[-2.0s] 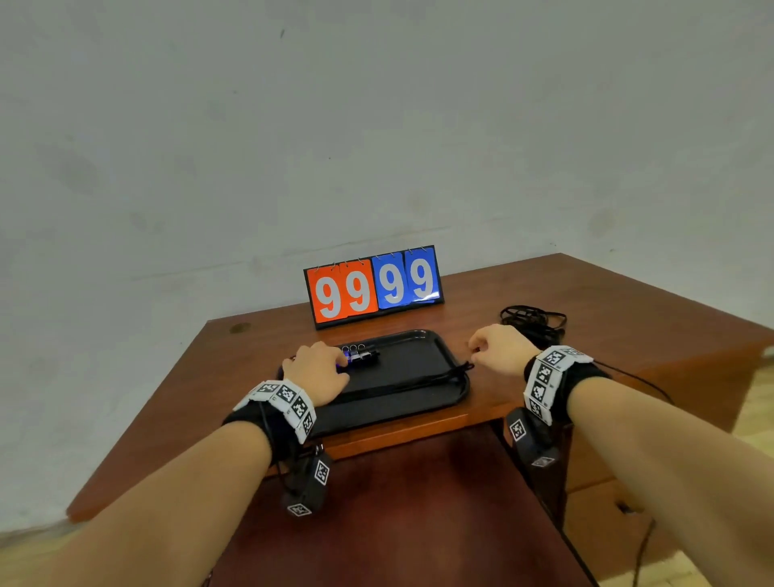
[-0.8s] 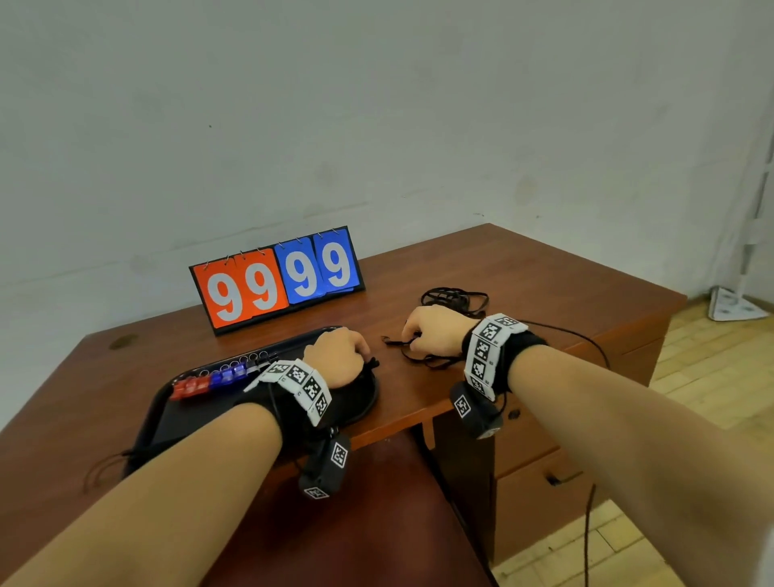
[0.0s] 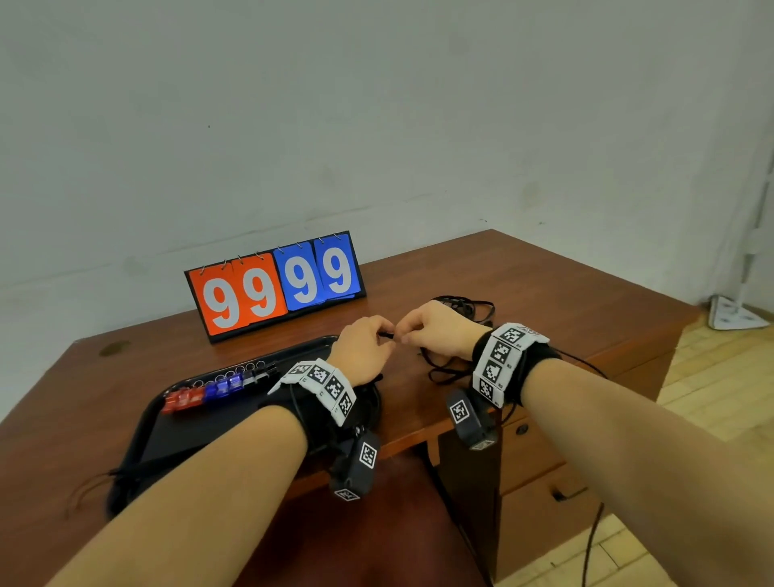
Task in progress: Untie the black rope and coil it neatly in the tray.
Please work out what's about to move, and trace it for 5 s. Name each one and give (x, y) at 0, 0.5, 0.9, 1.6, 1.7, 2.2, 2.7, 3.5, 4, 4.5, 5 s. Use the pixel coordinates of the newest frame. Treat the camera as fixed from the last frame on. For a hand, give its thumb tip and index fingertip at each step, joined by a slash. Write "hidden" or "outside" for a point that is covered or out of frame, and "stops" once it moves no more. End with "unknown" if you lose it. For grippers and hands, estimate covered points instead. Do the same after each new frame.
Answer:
black rope: (394, 336) (387, 325) (368, 306) (331, 303) (328, 303) (278, 317) (234, 386) (245, 416) (248, 426) (251, 429) (258, 429)
left hand: (396, 342)/(397, 329) (381, 317)/(382, 317) (304, 296)/(308, 293) (221, 308)/(227, 304) (209, 313)/(215, 310) (142, 338)/(152, 335) (90, 427)/(93, 428) (113, 454)/(126, 453) (156, 467)/(155, 442) (148, 463)/(153, 456) (193, 415)/(198, 408)
right hand: (402, 337)/(394, 342) (389, 325)/(384, 320) (409, 315)/(401, 314) (436, 294)/(424, 296) (439, 292)/(425, 293) (406, 290)/(397, 296) (372, 339)/(360, 339) (371, 367)/(357, 374) (345, 392)/(340, 373) (353, 395)/(344, 391) (351, 375)/(342, 364)

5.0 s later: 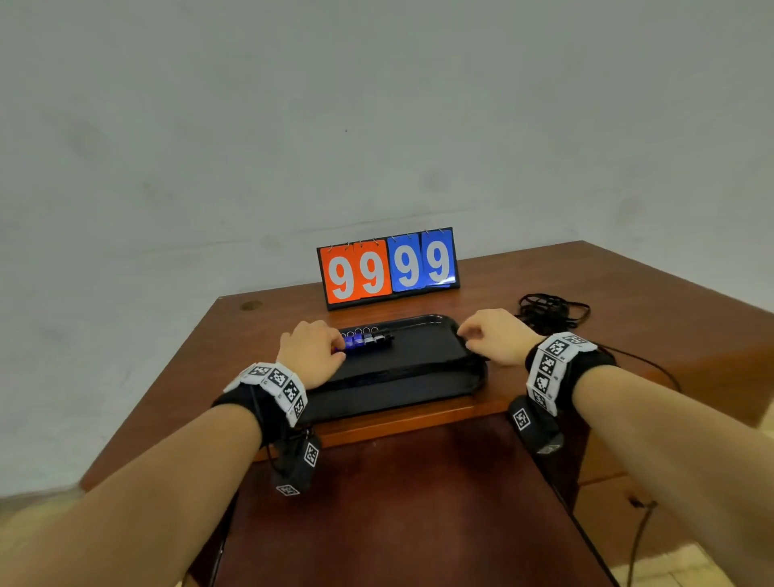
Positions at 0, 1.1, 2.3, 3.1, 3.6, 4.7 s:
black rope: hidden hidden (520, 299) (535, 291) (557, 295) (540, 300)
left hand: (344, 351)/(345, 348) (546, 339)/(541, 330) (541, 256)/(548, 263) (520, 286)/(525, 293) (567, 300)/(565, 282) (557, 304)/(555, 293)
right hand: (468, 340)/(458, 332) (598, 336)/(583, 317) (556, 288)/(553, 258) (573, 291)/(566, 294) (569, 295)/(560, 291) (551, 294)/(549, 290)

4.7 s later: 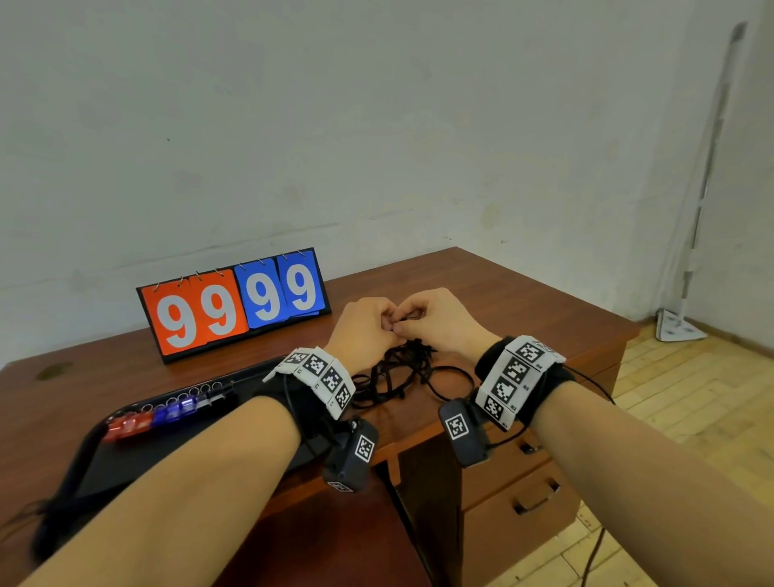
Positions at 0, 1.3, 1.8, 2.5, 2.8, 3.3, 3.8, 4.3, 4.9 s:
black rope: (394, 329) (238, 330) (174, 374) (214, 432) (221, 442) (227, 436) (227, 436) hidden hidden
tangled bundle of black ropes: (402, 366) (402, 366) (402, 366) (402, 366) (402, 366) (402, 366) (402, 366) (402, 366) (419, 348)
left hand: (404, 337)/(401, 324) (111, 352)/(120, 341) outside (20, 487)/(40, 486) (31, 493)/(58, 491) (31, 486)/(52, 490) (170, 423)/(184, 425) (346, 389)/(359, 388) (379, 369)/(388, 364)
right hand: (394, 328)/(391, 324) (309, 321)/(297, 318) (299, 352)/(287, 351) (325, 387)/(317, 392) (324, 394)/(318, 400) (319, 386)/(315, 393) (389, 365)/(384, 336) (485, 363)/(474, 341) (430, 355)/(423, 334)

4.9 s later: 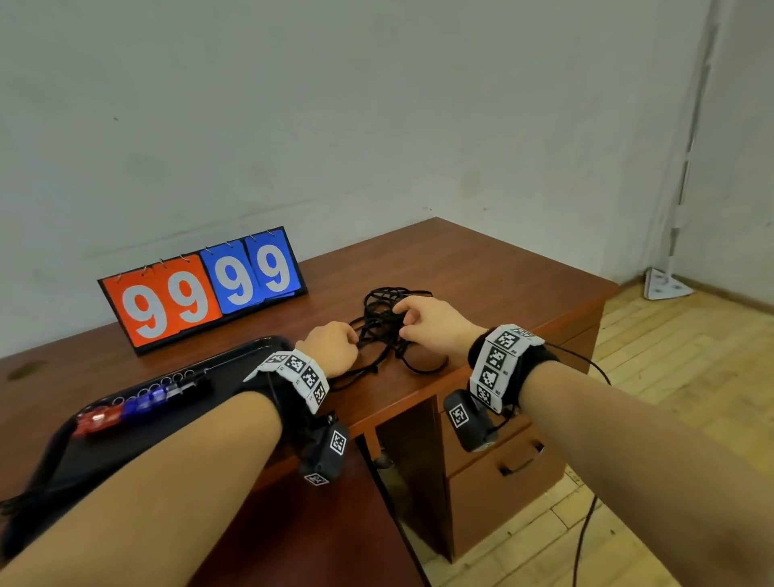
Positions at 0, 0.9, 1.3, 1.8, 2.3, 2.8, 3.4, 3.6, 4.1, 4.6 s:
black rope: (366, 361) (355, 324) (336, 325) (315, 284) (287, 274) (257, 284) (252, 302) (258, 300) (266, 300) (276, 300)
tangled bundle of black ropes: (387, 322) (377, 326) (352, 331) (352, 331) (352, 331) (352, 331) (342, 325) (345, 323) (359, 317) (369, 318)
left hand: (351, 346)/(361, 340) (336, 309)/(339, 308) (330, 295)/(340, 290) (272, 277)/(282, 273) (194, 270)/(202, 263) (127, 288)/(136, 278) (103, 305)/(111, 294) (105, 306)/(116, 293) (103, 304)/(117, 291) (96, 301)/(108, 289)
right hand: (401, 328)/(394, 308) (391, 315)/(381, 298) (344, 304)/(327, 287) (343, 292)/(333, 293) (361, 280)/(353, 282) (361, 275)/(353, 277) (371, 300)/(362, 301) (375, 293)/(372, 296) (389, 290)/(383, 292) (418, 291)/(408, 298)

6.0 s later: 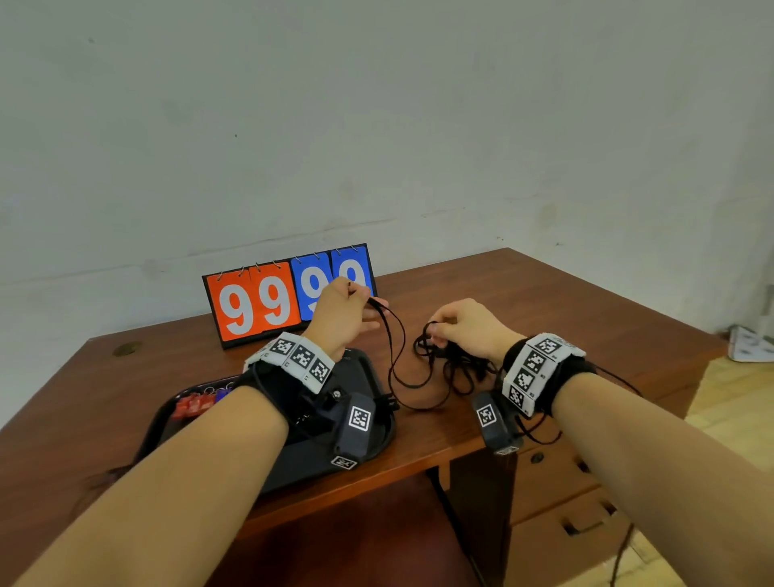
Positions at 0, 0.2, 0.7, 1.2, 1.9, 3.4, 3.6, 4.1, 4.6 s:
black rope: (399, 375) (399, 384) (410, 406) (424, 394) (415, 361) (400, 343) (401, 339) (394, 332) (354, 330)
tangled bundle of black ropes: (457, 358) (461, 368) (455, 354) (471, 368) (452, 356) (465, 363) (464, 367) (448, 368) (460, 357)
left hand: (362, 285)/(367, 291) (361, 279)/(367, 283) (382, 302)/(393, 302) (452, 339)/(443, 335) (418, 313)/(424, 321) (365, 282)/(382, 287) (371, 278)/(390, 281) (368, 274)/(388, 278) (335, 283)/(355, 284)
right hand: (432, 328)/(430, 337) (458, 365)/(436, 368) (449, 383)/(443, 381) (444, 349)/(440, 348) (460, 350)/(434, 327) (454, 324)/(450, 327) (415, 336)/(417, 333) (404, 343)/(410, 346) (479, 326)/(478, 338)

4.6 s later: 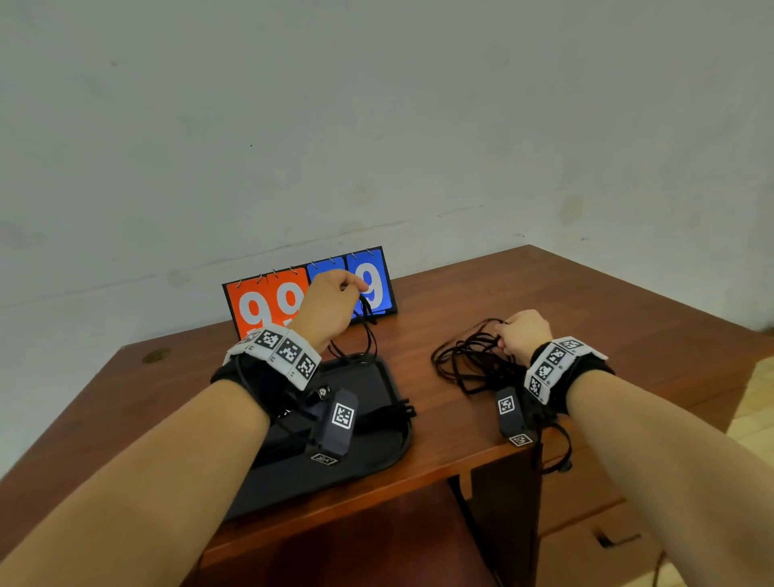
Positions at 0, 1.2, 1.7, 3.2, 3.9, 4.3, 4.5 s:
black rope: (365, 336) (319, 352) (251, 408) (308, 426) (250, 446) stops
left hand: (347, 288)/(367, 289) (234, 340)/(239, 342) (99, 410)/(117, 412) (131, 482)/(137, 474) (364, 406)/(368, 405) (467, 397)/(475, 399) (486, 399)/(496, 395)
right hand: (498, 328)/(498, 340) (263, 342)/(261, 346) (269, 371)/(268, 372) (392, 398)/(390, 400) (524, 371)/(517, 360) (554, 383)/(549, 371) (536, 392)/(537, 373)

